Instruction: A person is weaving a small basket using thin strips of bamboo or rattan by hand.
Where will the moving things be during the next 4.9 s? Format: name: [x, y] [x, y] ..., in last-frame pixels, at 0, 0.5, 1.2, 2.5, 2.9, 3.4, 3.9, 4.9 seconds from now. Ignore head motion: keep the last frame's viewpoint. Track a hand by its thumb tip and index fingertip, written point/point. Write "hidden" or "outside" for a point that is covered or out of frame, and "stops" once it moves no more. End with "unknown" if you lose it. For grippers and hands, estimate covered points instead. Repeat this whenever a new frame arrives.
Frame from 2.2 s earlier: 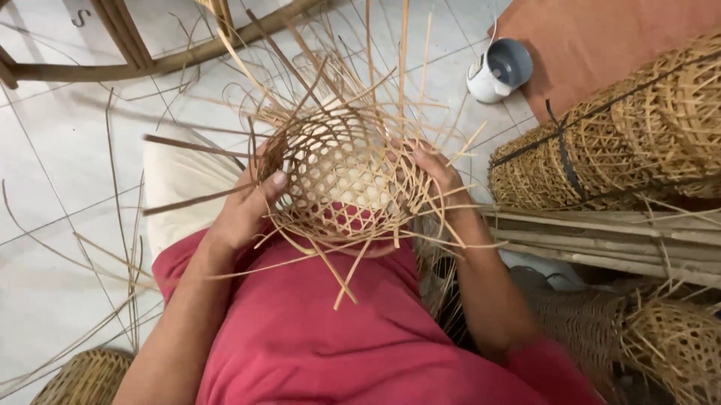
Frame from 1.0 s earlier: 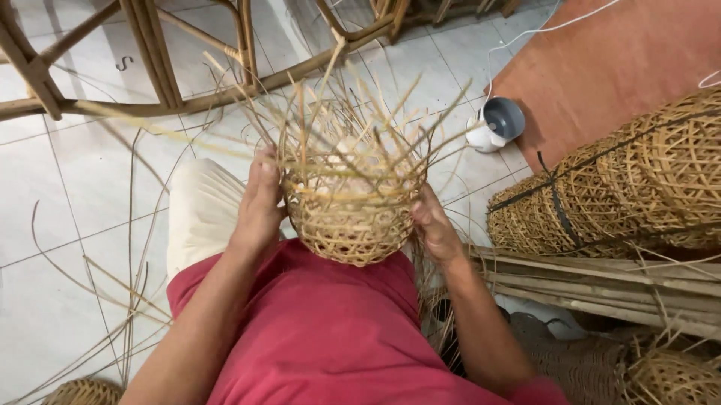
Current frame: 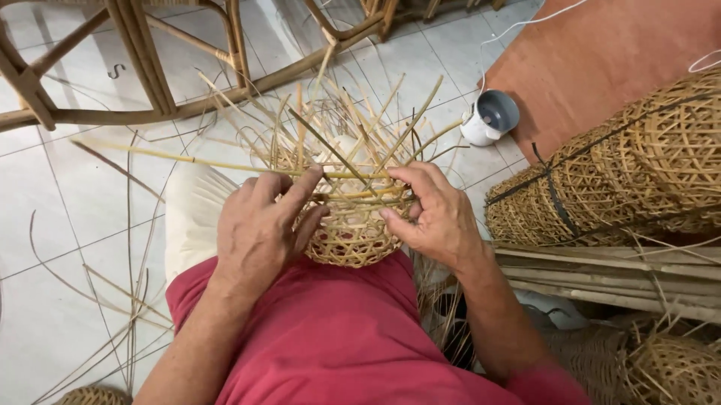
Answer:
left hand: [325, 206]/[320, 168] [336, 210]/[332, 172] [346, 222]/[332, 189] [343, 216]/[328, 187] [336, 214]/[326, 172] [338, 214]/[324, 177] [335, 197]/[321, 184] [328, 192]/[313, 188]
right hand: [386, 211]/[389, 170] [380, 216]/[383, 179] [370, 220]/[377, 167] [364, 212]/[373, 173] [379, 200]/[396, 160] [366, 197]/[385, 167] [367, 207]/[429, 169] [361, 199]/[370, 179]

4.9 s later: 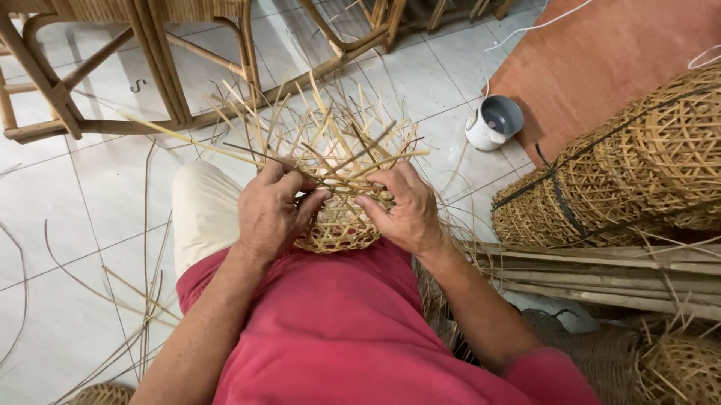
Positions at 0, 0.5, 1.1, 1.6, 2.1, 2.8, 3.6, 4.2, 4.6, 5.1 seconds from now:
left hand: [328, 192]/[314, 188] [318, 196]/[304, 183] [317, 195]/[303, 180] [315, 197]/[300, 182] [317, 200]/[297, 184] [325, 198]/[303, 191] [299, 201]/[278, 189] [328, 210]/[315, 159] [339, 224]/[326, 159] [336, 218]/[327, 176]
right hand: [361, 198]/[369, 179] [363, 204]/[379, 165] [365, 206]/[370, 185] [366, 205]/[369, 185] [368, 197]/[369, 173] [354, 199]/[356, 176] [354, 212]/[372, 160] [352, 215]/[356, 160] [355, 230]/[354, 164] [347, 221]/[349, 174]

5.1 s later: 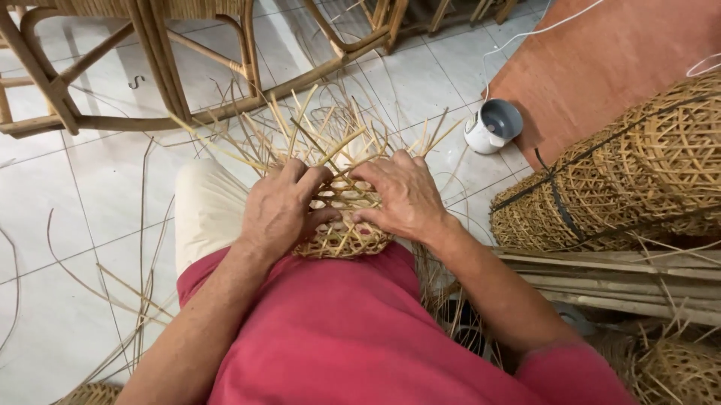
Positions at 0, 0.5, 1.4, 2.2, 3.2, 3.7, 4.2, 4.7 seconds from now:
left hand: [339, 217]/[330, 175] [338, 206]/[325, 181] [323, 191]/[317, 181] [329, 201]/[335, 176] [332, 202]/[326, 188] [320, 215]/[303, 171] [333, 203]/[331, 163] [336, 207]/[317, 180]
right hand: [349, 220]/[352, 173] [348, 198]/[351, 181] [352, 197]/[348, 169] [357, 203]/[360, 169] [351, 199]/[353, 175] [364, 210]/[372, 159] [368, 209]/[374, 165] [364, 221]/[368, 183]

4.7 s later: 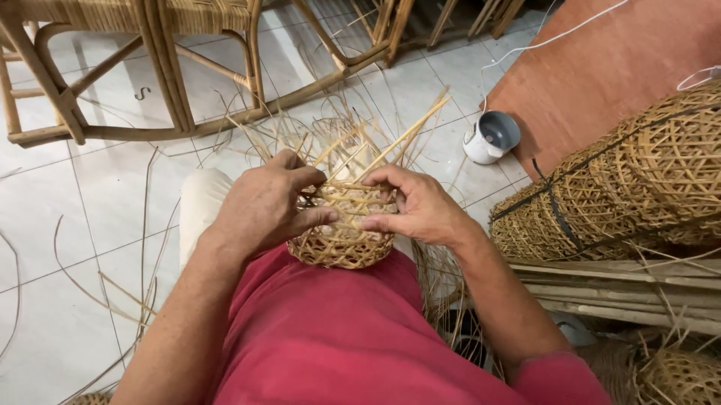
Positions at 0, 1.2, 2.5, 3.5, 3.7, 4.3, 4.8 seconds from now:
small unfinished woven basket: [344, 217] [345, 218] [333, 210] [327, 207] [329, 211] [325, 208] [322, 205]
left hand: [337, 211]/[318, 184] [342, 209]/[317, 180] [332, 219]/[303, 183] [331, 221]/[300, 186] [330, 217]/[298, 184] [322, 204]/[291, 186] [312, 212]/[277, 177]
right hand: [364, 224]/[368, 187] [366, 216]/[367, 172] [354, 219]/[358, 177] [353, 215]/[364, 173] [354, 213]/[361, 175] [346, 205]/[350, 185] [346, 212]/[367, 163]

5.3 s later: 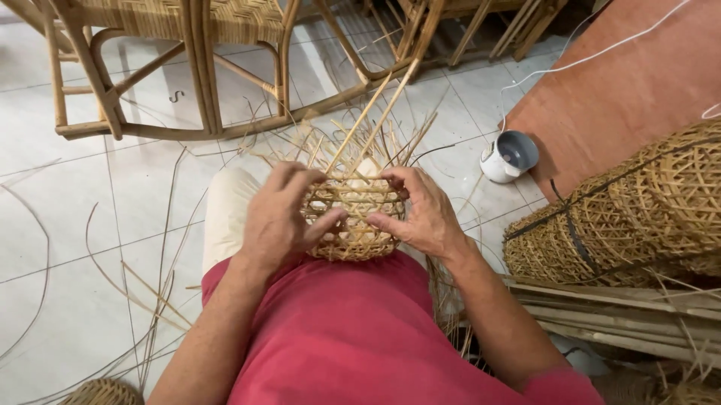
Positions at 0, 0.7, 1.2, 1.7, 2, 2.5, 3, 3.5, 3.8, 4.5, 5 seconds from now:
small unfinished woven basket: [354, 211] [351, 221] [358, 220] [360, 226] [354, 222] [352, 222] [352, 214] [353, 218] [355, 220] [357, 221] [359, 215]
left hand: [341, 211]/[322, 175] [349, 208]/[339, 196] [356, 209]/[348, 183] [360, 208]/[357, 186] [356, 213]/[348, 184] [348, 211]/[340, 196] [336, 212]/[330, 188] [341, 228]/[329, 181] [353, 231]/[349, 181] [350, 212]/[335, 197] [349, 211]/[336, 191]
right hand: [367, 219]/[383, 173] [370, 218]/[388, 189] [379, 223]/[391, 186] [384, 223]/[399, 191] [390, 217]/[399, 185] [371, 214]/[386, 195] [381, 212]/[392, 176] [378, 219]/[394, 188] [375, 218]/[394, 189] [366, 213]/[386, 200] [370, 217]/[384, 186]

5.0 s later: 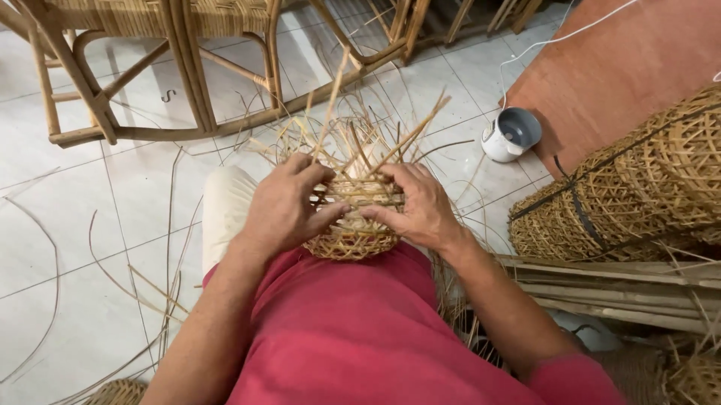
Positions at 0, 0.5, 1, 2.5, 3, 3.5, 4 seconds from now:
small unfinished woven basket: [353, 210] [347, 211] [348, 217] [346, 197] [321, 195] [320, 200] [319, 203]
left hand: [342, 208]/[327, 187] [338, 221]/[315, 172] [342, 206]/[331, 179] [329, 286]/[343, 276] [262, 190]/[262, 148] [255, 216]/[261, 183] [254, 217]/[258, 185]
right hand: [363, 212]/[377, 180] [371, 209]/[380, 172] [366, 214]/[376, 183] [402, 214]/[392, 162] [385, 182]/[374, 145] [387, 191]/[371, 166] [394, 192]/[371, 167]

